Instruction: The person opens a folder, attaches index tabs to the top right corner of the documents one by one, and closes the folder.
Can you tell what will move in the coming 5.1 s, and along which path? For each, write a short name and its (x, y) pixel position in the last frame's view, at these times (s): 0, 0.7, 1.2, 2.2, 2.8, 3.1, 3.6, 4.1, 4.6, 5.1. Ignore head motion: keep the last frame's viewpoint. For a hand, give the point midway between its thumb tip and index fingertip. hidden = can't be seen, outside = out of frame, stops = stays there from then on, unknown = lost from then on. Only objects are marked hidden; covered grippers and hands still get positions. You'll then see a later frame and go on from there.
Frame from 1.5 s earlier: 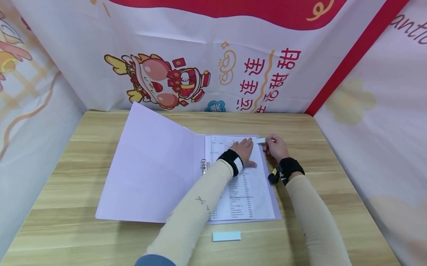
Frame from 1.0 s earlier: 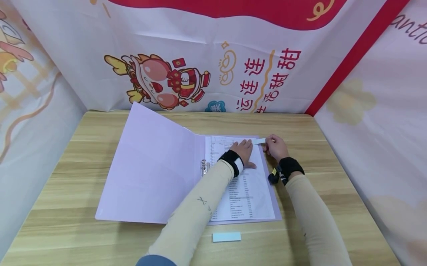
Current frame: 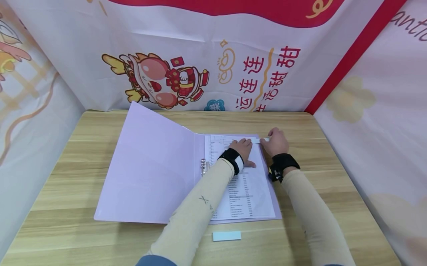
right hand: (262, 138) (255, 142) (254, 142) (256, 142) (254, 142) (254, 142) (254, 143) (256, 142) stops

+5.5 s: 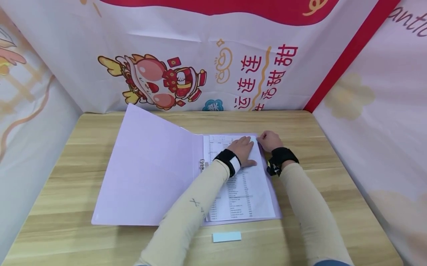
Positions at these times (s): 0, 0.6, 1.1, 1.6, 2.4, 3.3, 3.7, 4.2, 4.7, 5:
printed paper sheet: (239, 179) (239, 179) (239, 179) (239, 179) (239, 179) (239, 179) (239, 179) (239, 179) (228, 172) (226, 177)
left hand: (252, 152) (255, 152) (253, 181) (244, 196) stops
right hand: (256, 139) (262, 137) (263, 155) (267, 181) (266, 187) (264, 187) (261, 187) (261, 188) (259, 186) (258, 183)

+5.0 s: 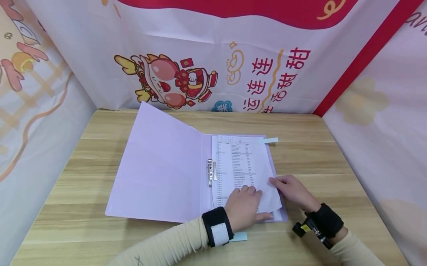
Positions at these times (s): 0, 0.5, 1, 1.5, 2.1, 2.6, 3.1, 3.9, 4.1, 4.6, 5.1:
light blue index tab: (271, 140) (271, 140) (271, 140) (271, 132) (219, 103) (174, 120) (172, 136) stops
printed paper sheet: (244, 174) (243, 174) (241, 174) (242, 166) (212, 173) (196, 172) (192, 175) stops
lavender folder: (201, 177) (201, 177) (201, 177) (201, 177) (201, 177) (167, 174) (158, 174) stops
left hand: (263, 205) (265, 203) (259, 198) (245, 187) (195, 184) (172, 190) (166, 198) (167, 206) stops
right hand: (265, 185) (265, 183) (265, 182) (265, 176) (244, 170) (207, 167) (197, 172) (195, 174) stops

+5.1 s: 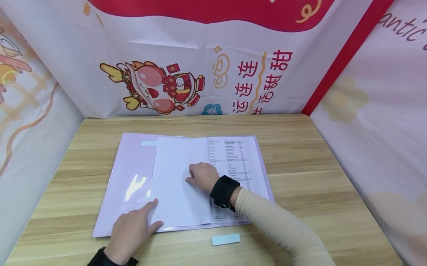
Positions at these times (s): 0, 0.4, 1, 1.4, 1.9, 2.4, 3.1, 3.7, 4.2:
left hand: (157, 212) (155, 207) (164, 203) (176, 203) (198, 207) (211, 208) (210, 212) stops
right hand: (187, 179) (187, 179) (186, 177) (192, 174) (218, 190) (231, 216) (232, 238) stops

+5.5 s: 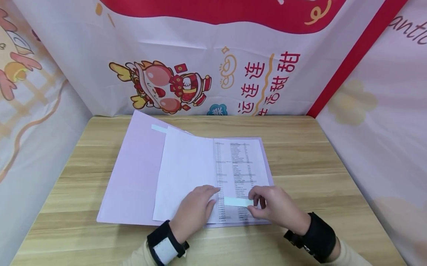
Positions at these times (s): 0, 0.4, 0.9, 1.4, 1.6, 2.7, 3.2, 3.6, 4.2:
pad of light blue index tabs: (239, 202) (234, 196) (234, 193) (231, 190) (231, 190) (232, 190) (233, 192) (233, 191) (234, 196)
left hand: (215, 195) (221, 190) (220, 191) (219, 188) (219, 189) (220, 187) (223, 189) (224, 187) (226, 195)
right hand: (246, 205) (240, 198) (237, 194) (233, 187) (233, 188) (238, 192) (239, 190) (237, 189) (234, 190)

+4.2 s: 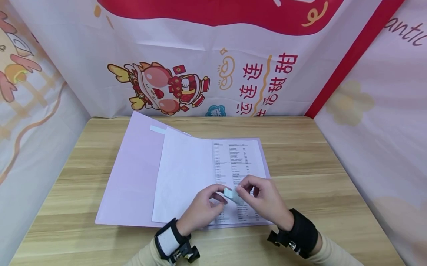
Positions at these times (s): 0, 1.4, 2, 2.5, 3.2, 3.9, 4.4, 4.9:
pad of light blue index tabs: (233, 197) (229, 197) (228, 198) (228, 198) (228, 198) (226, 205) (231, 230) (228, 244)
light blue index tab: hidden (234, 192) (234, 192) (235, 190) (236, 190) (243, 182) (243, 183) (239, 186)
left hand: (225, 196) (227, 199) (227, 199) (227, 199) (227, 200) (229, 209) (231, 233) (226, 247)
right hand: (233, 190) (240, 193) (241, 191) (244, 189) (246, 188) (252, 183) (250, 184) (246, 186)

